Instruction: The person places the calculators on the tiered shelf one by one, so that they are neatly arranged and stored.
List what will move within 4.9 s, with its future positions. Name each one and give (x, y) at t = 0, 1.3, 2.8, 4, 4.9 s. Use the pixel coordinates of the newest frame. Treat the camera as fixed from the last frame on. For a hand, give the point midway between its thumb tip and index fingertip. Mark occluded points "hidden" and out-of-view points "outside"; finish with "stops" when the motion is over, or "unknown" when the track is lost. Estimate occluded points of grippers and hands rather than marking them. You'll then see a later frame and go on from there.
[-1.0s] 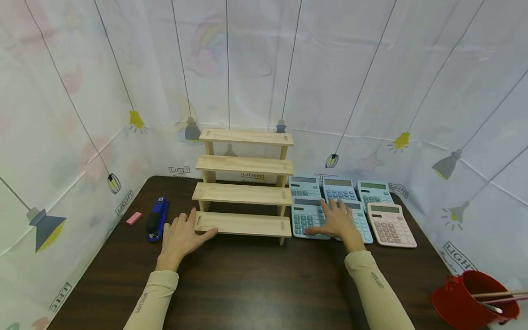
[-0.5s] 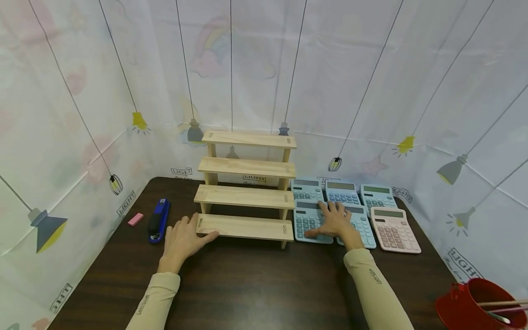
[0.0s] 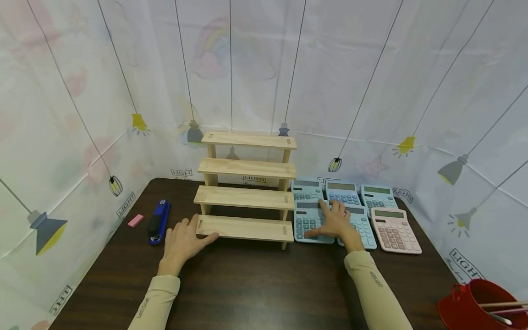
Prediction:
light blue calculator: (314, 222) (318, 224) (308, 151) (282, 138) (262, 137)
right hand: (320, 214) (325, 218) (321, 148) (292, 139) (270, 145)

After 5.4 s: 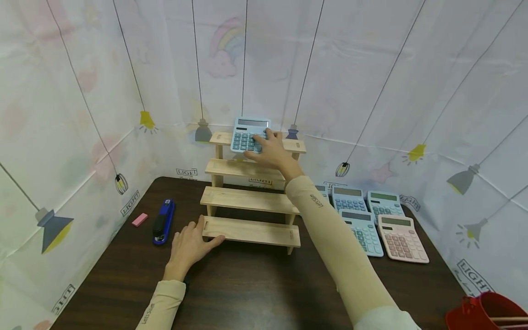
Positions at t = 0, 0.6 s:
right hand: (258, 145) (247, 144)

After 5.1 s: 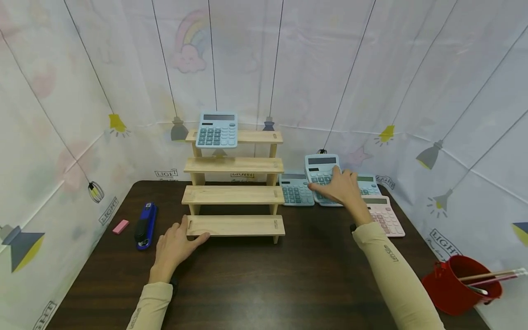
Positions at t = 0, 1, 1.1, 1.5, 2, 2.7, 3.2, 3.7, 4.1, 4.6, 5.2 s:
light blue calculator: (325, 180) (279, 139) (278, 138) (273, 136) (269, 133) (261, 131) stops
right hand: (329, 176) (287, 138) (286, 138) (279, 134) (276, 135) (269, 135) (265, 134) unknown

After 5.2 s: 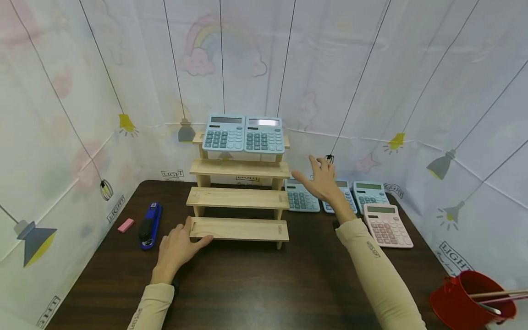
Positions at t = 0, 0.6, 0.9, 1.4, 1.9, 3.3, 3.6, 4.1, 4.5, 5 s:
pink calculator: (388, 225) (388, 225) (388, 225) (388, 225) (386, 226) (386, 227) (385, 228) (380, 229) (371, 223) (350, 209)
right hand: (309, 163) (334, 189) (350, 199) (378, 208) (386, 215) (391, 230) (390, 231) (387, 230) (378, 223) (355, 211)

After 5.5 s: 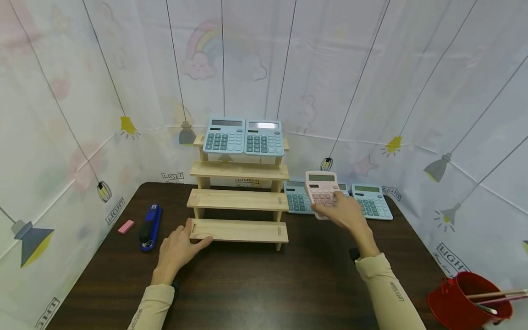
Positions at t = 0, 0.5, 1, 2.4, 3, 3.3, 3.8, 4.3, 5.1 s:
pink calculator: (323, 194) (309, 184) (300, 180) (278, 177) (269, 176) (266, 177) (265, 174) (260, 174) (245, 171)
right hand: (331, 198) (316, 188) (308, 185) (287, 186) (279, 183) (277, 181) (273, 177) (269, 179) (260, 181)

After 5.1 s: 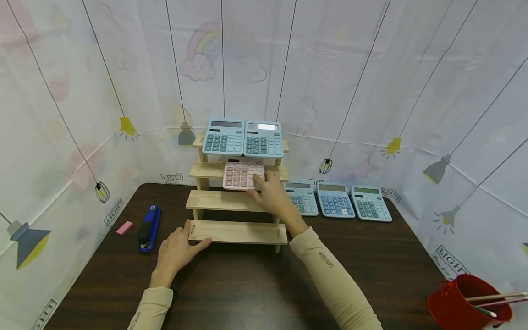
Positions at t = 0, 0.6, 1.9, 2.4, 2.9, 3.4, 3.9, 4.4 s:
pink calculator: (244, 172) (224, 170) (220, 170) stops
right hand: (259, 182) (241, 180) (248, 182) (281, 189) (312, 195) (312, 201) (307, 200) (306, 201)

